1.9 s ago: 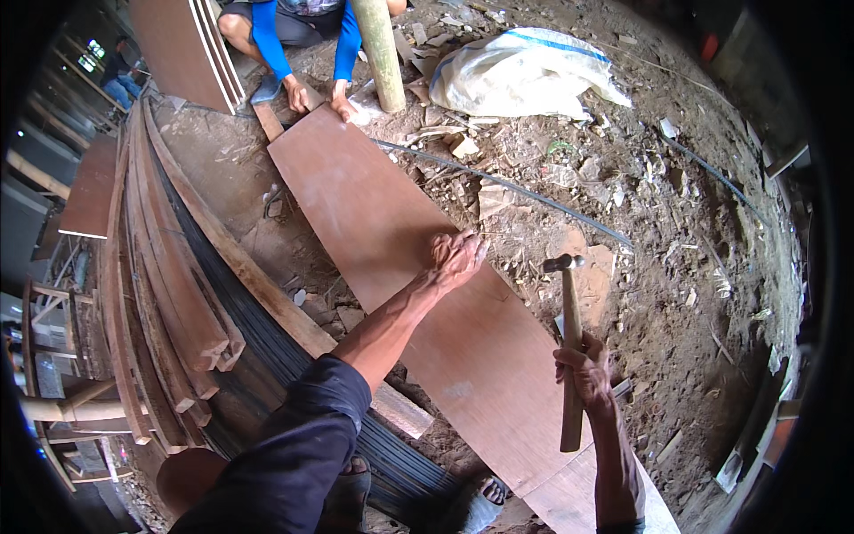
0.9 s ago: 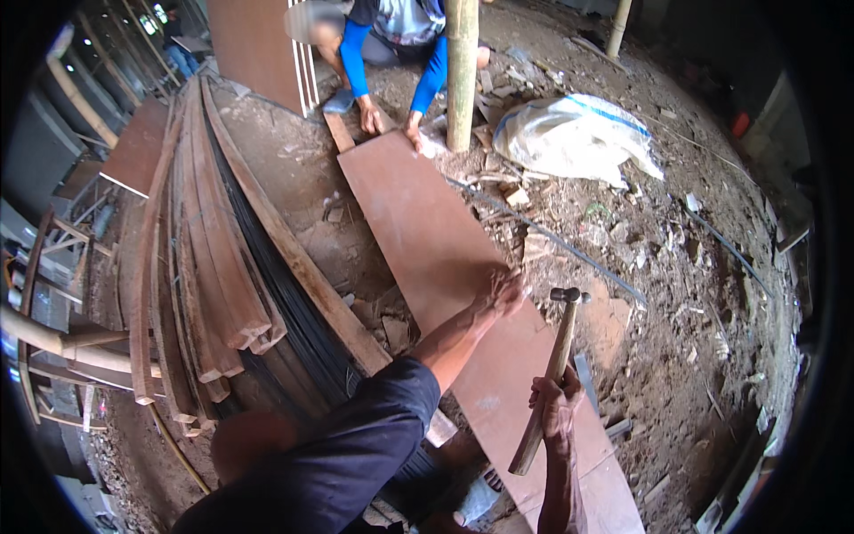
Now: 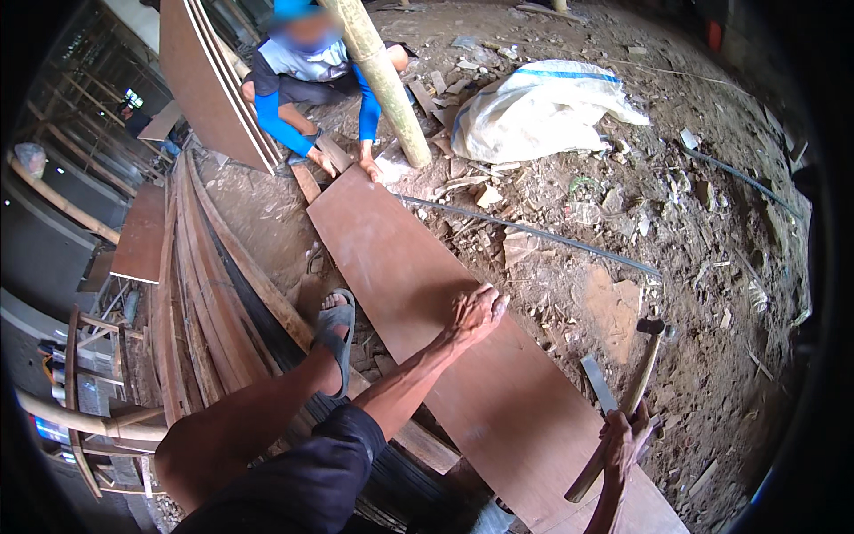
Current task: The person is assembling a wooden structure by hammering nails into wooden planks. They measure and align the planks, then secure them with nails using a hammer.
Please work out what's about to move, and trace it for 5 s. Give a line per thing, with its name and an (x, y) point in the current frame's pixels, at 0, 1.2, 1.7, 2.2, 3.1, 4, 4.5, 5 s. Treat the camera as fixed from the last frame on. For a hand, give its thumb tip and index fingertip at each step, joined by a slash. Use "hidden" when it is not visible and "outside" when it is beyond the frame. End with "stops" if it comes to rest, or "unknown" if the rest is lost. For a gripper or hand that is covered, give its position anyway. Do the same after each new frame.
wooden-handled ball-peen hammer: (632, 396) (592, 373) (624, 398) (569, 391) (549, 406) (569, 383) (543, 394) (588, 387)
left hand: (505, 298)/(494, 302) (499, 300)/(494, 299) (491, 303)/(489, 298) (501, 303)/(498, 303) (503, 303)/(502, 298) (498, 302)/(495, 299) (497, 307)/(494, 303) (488, 311)/(488, 301)
right hand: (615, 411)/(622, 406) (577, 400)/(586, 385) (591, 440)/(620, 412) (560, 430)/(588, 393) (541, 426)/(562, 397) (551, 421)/(583, 392) (536, 431)/(559, 401) (571, 405)/(573, 397)

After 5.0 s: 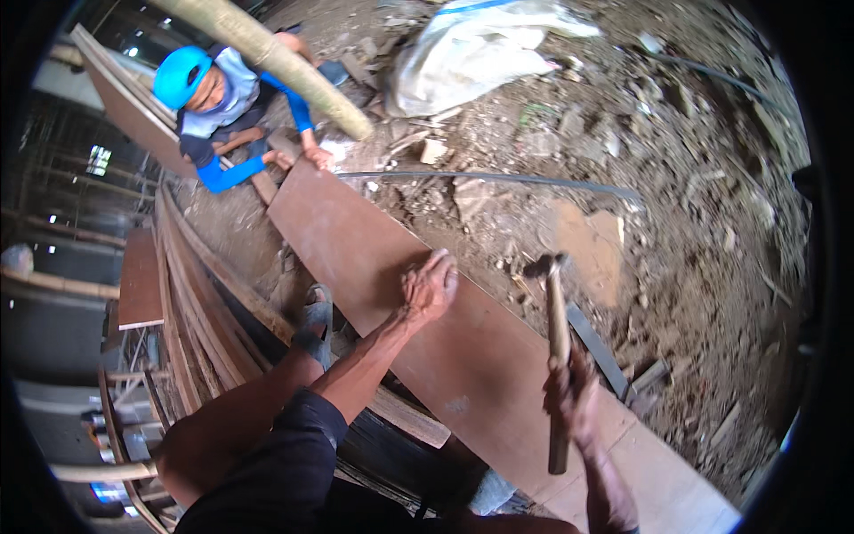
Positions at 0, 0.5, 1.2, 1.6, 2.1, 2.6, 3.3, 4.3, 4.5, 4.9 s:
wooden-handled ball-peen hammer: (559, 347) (585, 458) (593, 488) (593, 488) (593, 488) (593, 488) (593, 488) (593, 488) (604, 472) (593, 430)
handful of small nails: hidden hidden hidden hidden outside (577, 437) hidden hidden (367, 231) (383, 226)
left hand: (450, 272)/(448, 262) (429, 248)/(433, 232) (484, 160)/(488, 154) (466, 149)/(476, 139) (604, 447)/(592, 456) (583, 403)/(599, 421) (553, 394)/(564, 407) (443, 274)/(447, 284) (372, 221)/(375, 222) (386, 218)/(389, 214)
right hand: (547, 367)/(552, 356) (565, 486)/(580, 476) outside outside outside (567, 454)/(593, 432) (541, 435)/(558, 405) (588, 475)/(617, 467) (587, 505)/(604, 496) (561, 473)/(574, 462)

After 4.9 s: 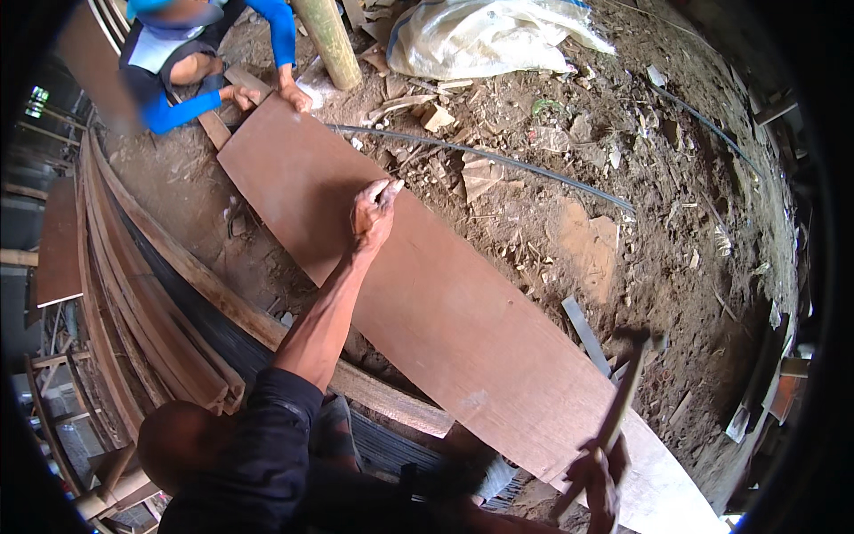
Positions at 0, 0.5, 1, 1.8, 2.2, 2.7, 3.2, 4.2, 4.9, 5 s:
wooden-handled ball-peen hammer: (615, 414) (476, 200) (447, 228) (489, 253) (527, 219) (523, 229) (489, 250) (472, 212) (472, 208) (473, 202)
left hand: (392, 186)/(393, 182) (402, 193)/(403, 189) (404, 194)/(405, 189) (362, 164)/(372, 158) (362, 162)/(373, 160) (365, 162)/(375, 159) (368, 168)/(378, 162) (299, 197)/(305, 182) (266, 172)/(273, 191) (268, 174)/(276, 197)
right hand: (594, 453)/(595, 442) (468, 266)/(501, 214) (457, 272)/(468, 228) (481, 273)/(492, 256) (524, 224)/(532, 209) (519, 226)/(515, 223) (490, 260)/(485, 259) (463, 227)/(479, 229) stops

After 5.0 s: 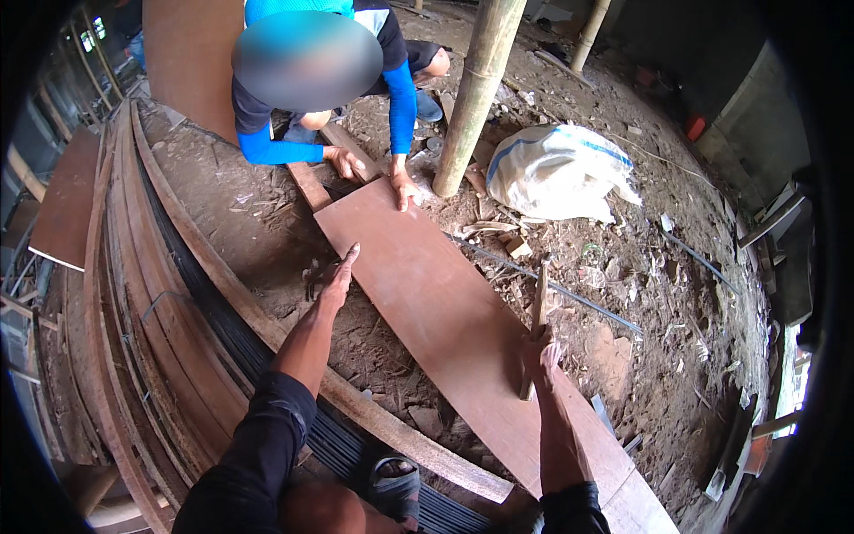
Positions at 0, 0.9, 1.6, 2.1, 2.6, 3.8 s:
wooden-handled ball-peen hammer: (538, 318) (540, 325) (540, 327) (541, 327) (540, 329) (553, 351)
left hand: (356, 248)/(345, 270) (321, 246)/(325, 255) (320, 208)/(313, 221) (318, 212)/(331, 213) (317, 214)/(330, 214) (483, 278)/(471, 280)
right hand: (528, 336)/(536, 334) (529, 338)/(541, 335) (530, 341)/(540, 341) (532, 341)/(541, 342) (530, 344)/(542, 344) (525, 386)/(548, 368)

